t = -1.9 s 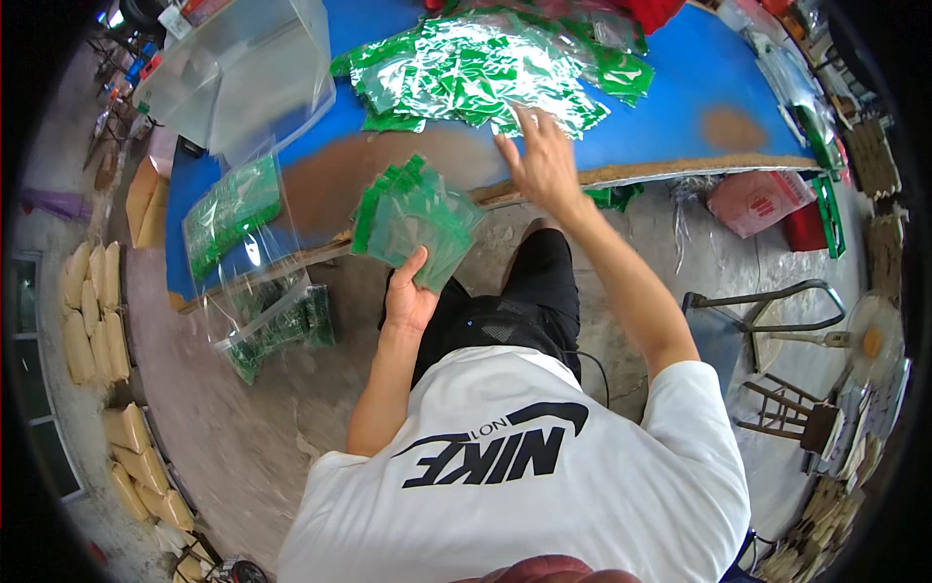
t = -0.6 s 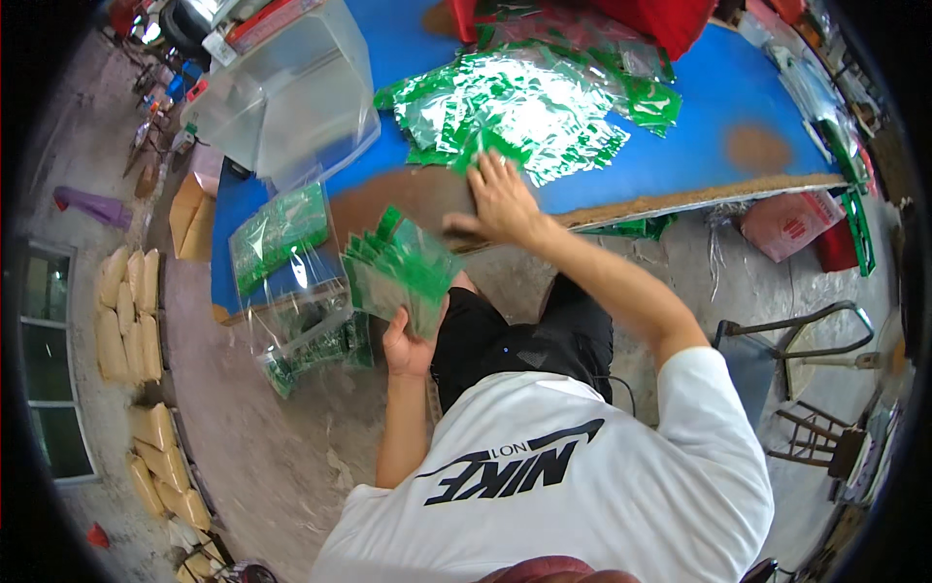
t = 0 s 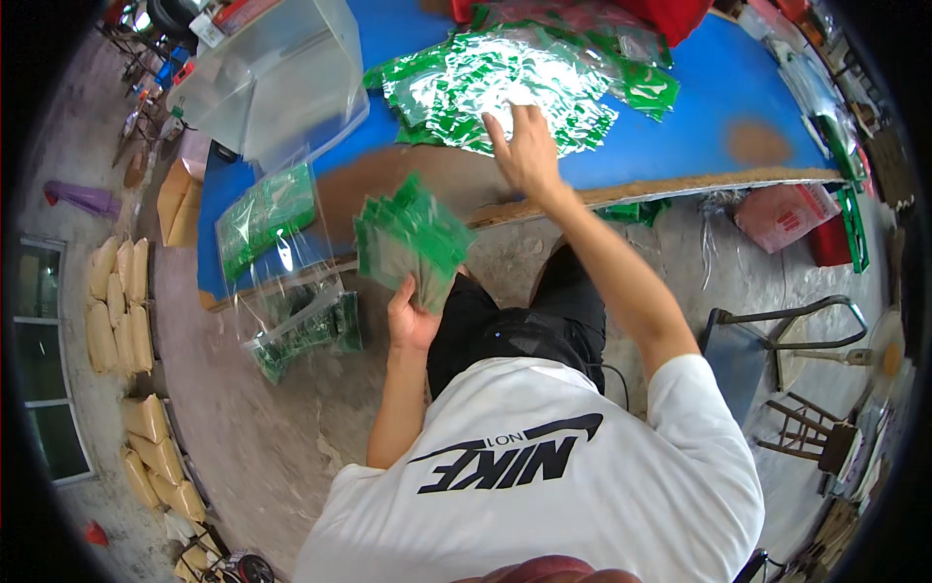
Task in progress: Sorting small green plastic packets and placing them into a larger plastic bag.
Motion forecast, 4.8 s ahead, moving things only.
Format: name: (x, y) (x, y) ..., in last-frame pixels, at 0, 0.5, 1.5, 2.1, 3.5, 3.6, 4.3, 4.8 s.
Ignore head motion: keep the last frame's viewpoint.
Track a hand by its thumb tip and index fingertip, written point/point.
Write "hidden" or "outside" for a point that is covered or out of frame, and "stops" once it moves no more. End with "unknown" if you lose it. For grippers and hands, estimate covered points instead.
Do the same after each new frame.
stack of green plastic packets: (412, 240) (414, 246) (403, 254) (400, 252) (417, 247) (419, 245) (428, 253) (395, 262)
left hand: (403, 278)/(415, 254) (414, 280)/(418, 256) (403, 293)/(418, 259) (402, 286)/(411, 256) (420, 284)/(418, 262) (422, 284)/(420, 261) (424, 300)/(429, 270) (392, 308)/(395, 279)
right hand: (482, 119)/(509, 103) (447, 195)/(455, 186) (463, 218)/(468, 168) (455, 203)/(458, 151) (459, 170)/(472, 166) (474, 146)/(496, 134) (467, 172)/(469, 190) (455, 229)/(437, 212)

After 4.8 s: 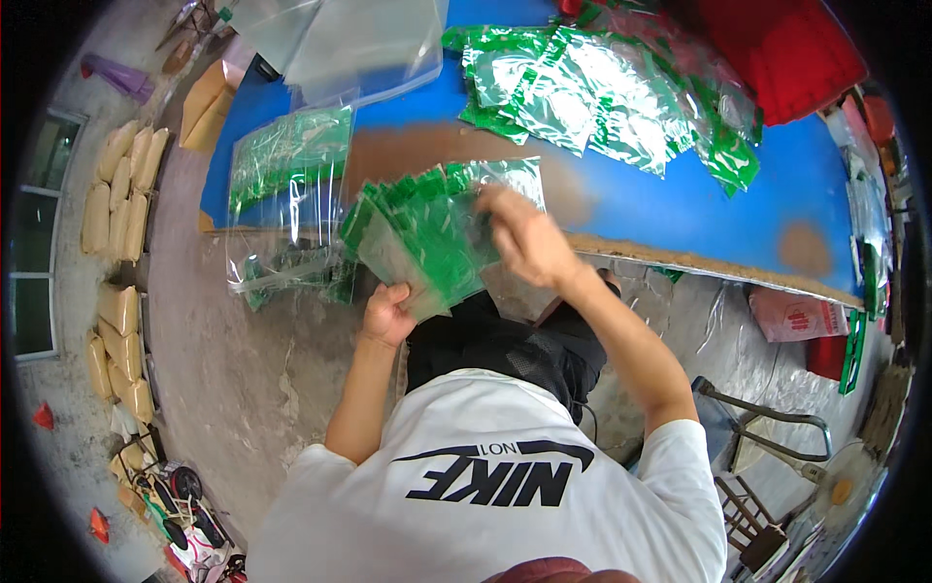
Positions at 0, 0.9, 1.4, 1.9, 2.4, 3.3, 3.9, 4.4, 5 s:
stack of green plastic packets: (417, 242) (440, 243) (445, 255) (432, 233) (479, 154) (471, 164) (471, 206) (473, 261) (519, 188)
left hand: (400, 290)/(411, 258) (415, 288)/(441, 261) (422, 294)/(447, 264) (449, 272)/(452, 238) (482, 200)/(463, 127) (487, 203)/(475, 133) (440, 240)/(475, 184) (463, 272)/(437, 185) (275, 225)/(268, 215)
right hand: (495, 236)/(482, 210) (505, 232)/(510, 206) (546, 198)/(572, 170) (470, 249)/(505, 169) (485, 203)/(518, 134) (483, 212)/(511, 140) (521, 206)/(439, 248) (477, 290)/(526, 197) (523, 222)/(585, 151)

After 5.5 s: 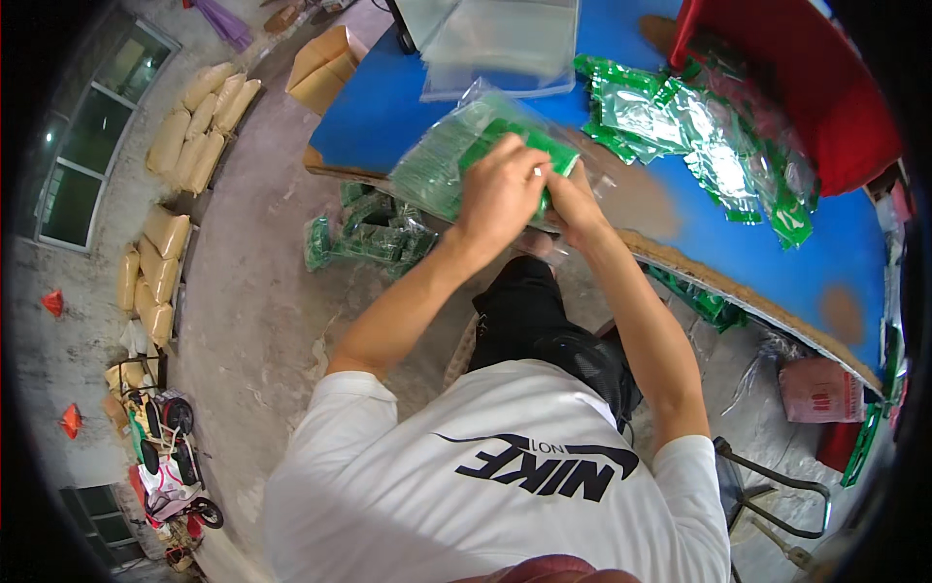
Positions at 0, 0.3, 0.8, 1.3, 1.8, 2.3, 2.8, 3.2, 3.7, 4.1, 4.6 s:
stack of green plastic packets: (524, 157) (510, 149) (510, 159) (547, 147) (553, 127) (499, 116) (498, 108) stops
large clear plastic bag of packets: (481, 163) (518, 171) (522, 172) (553, 179) (548, 178) (482, 146) (463, 140) stops
stack of green plastic packets: hidden hidden hidden hidden hidden hidden (591, 214) (546, 230) (562, 221) (590, 234) (576, 236)
left hand: (550, 167)/(547, 156) (475, 125)/(454, 108) (456, 131)/(460, 116) (507, 148)/(511, 109) (554, 190)/(562, 137) (457, 164)/(485, 128) (572, 242)/(580, 249) (552, 245)/(558, 234) (583, 252)/(584, 244) (591, 264)/(596, 256) (577, 261)/(576, 245)
right hand: (535, 161)/(536, 156) (512, 148)/(528, 148) (515, 140)/(557, 154) (523, 184)/(564, 174) (684, 154)/(694, 148) (646, 170)/(675, 134) (605, 284)/(621, 228) (643, 255)/(649, 229) (635, 202)/(620, 210) (632, 244)/(635, 224) (661, 244)/(682, 241)

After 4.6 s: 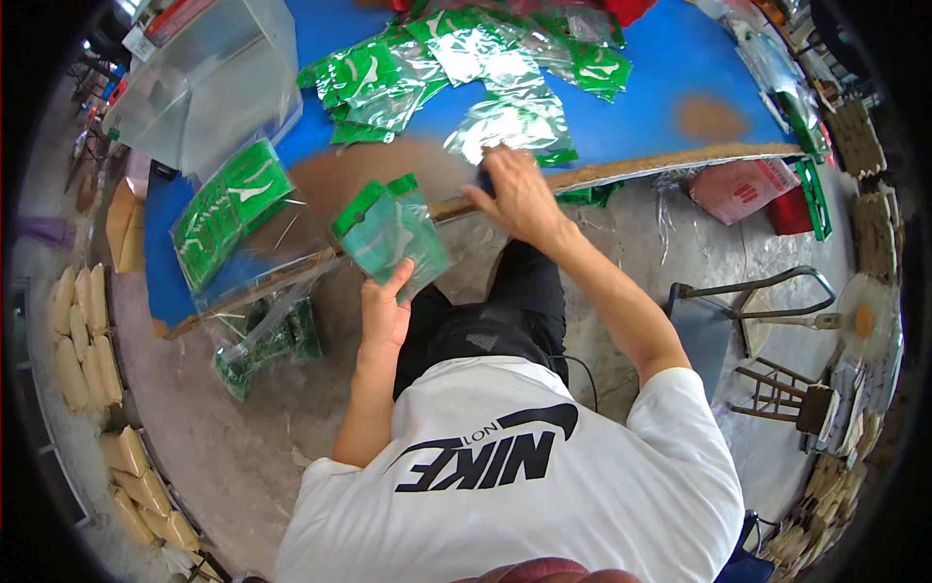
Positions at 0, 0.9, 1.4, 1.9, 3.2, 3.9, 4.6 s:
stack of green plastic packets: (390, 238) (402, 221) (399, 218) (393, 229) (396, 255) (364, 245) (370, 252)
left hand: (404, 261)/(398, 244) (406, 253)/(408, 237) (412, 252)/(407, 231) (407, 254)/(404, 233) (413, 289)/(413, 257) (382, 269)/(381, 246) (391, 268)/(385, 249)
right hand: (471, 189)/(491, 169) (474, 99)/(507, 80) (431, 108)/(442, 82) (421, 123)/(429, 106) (432, 130)/(442, 107) (381, 124)/(397, 118) (419, 210)/(416, 180)

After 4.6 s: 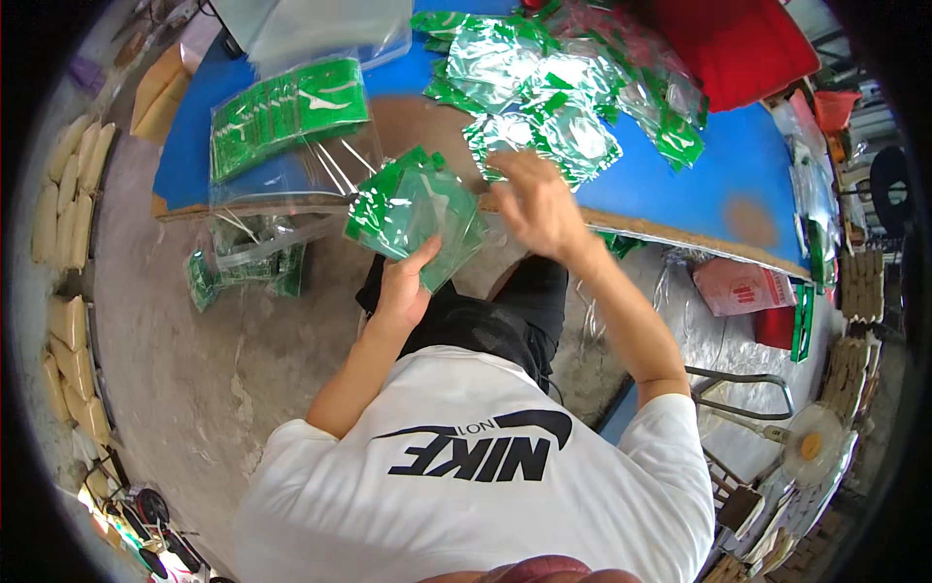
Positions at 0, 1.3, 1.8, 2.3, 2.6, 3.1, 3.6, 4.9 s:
stack of green plastic packets: (415, 216) (427, 210) (426, 220) (430, 230) (440, 217) (442, 233) (447, 245) (437, 222)
left hand: (432, 240)/(429, 218) (433, 241)/(436, 217) (422, 254)/(428, 227) (427, 262)/(431, 234) (445, 243)/(443, 218) (436, 267)/(443, 240) (442, 281)/(448, 249) (428, 255)/(440, 227)
right hand: (490, 197)/(496, 168) (496, 216)/(486, 176) (483, 227)/(488, 187) (515, 171)/(516, 156) (512, 164)/(517, 142) (524, 153)/(561, 140) (532, 155)/(579, 127) (538, 146)/(534, 154)

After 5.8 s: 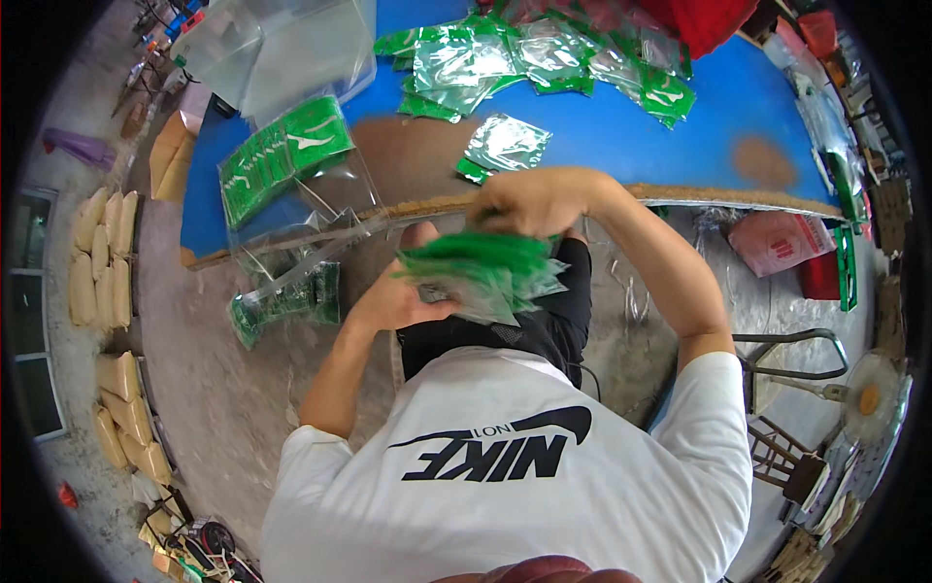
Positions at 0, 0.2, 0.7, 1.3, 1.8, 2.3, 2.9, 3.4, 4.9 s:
stack of green plastic packets: (478, 273) (439, 239) (430, 212) (452, 146) (440, 129) (425, 153) (400, 235) (403, 231) (436, 210)
left hand: (447, 304)/(456, 254) (432, 287)/(435, 246) (436, 241)/(436, 220) (453, 169)/(433, 124) (456, 160)/(422, 103) (446, 189)/(431, 151) (401, 260)/(410, 243) (410, 250)/(417, 226) (428, 250)/(435, 228)
right hand: (489, 222)/(482, 221) (507, 153)/(493, 137) (468, 183)/(479, 159) (461, 178)/(480, 109) (455, 180)/(469, 117) (459, 167)/(451, 124) (477, 120)/(504, 73) (489, 206)/(482, 159) (528, 88)/(537, 77)

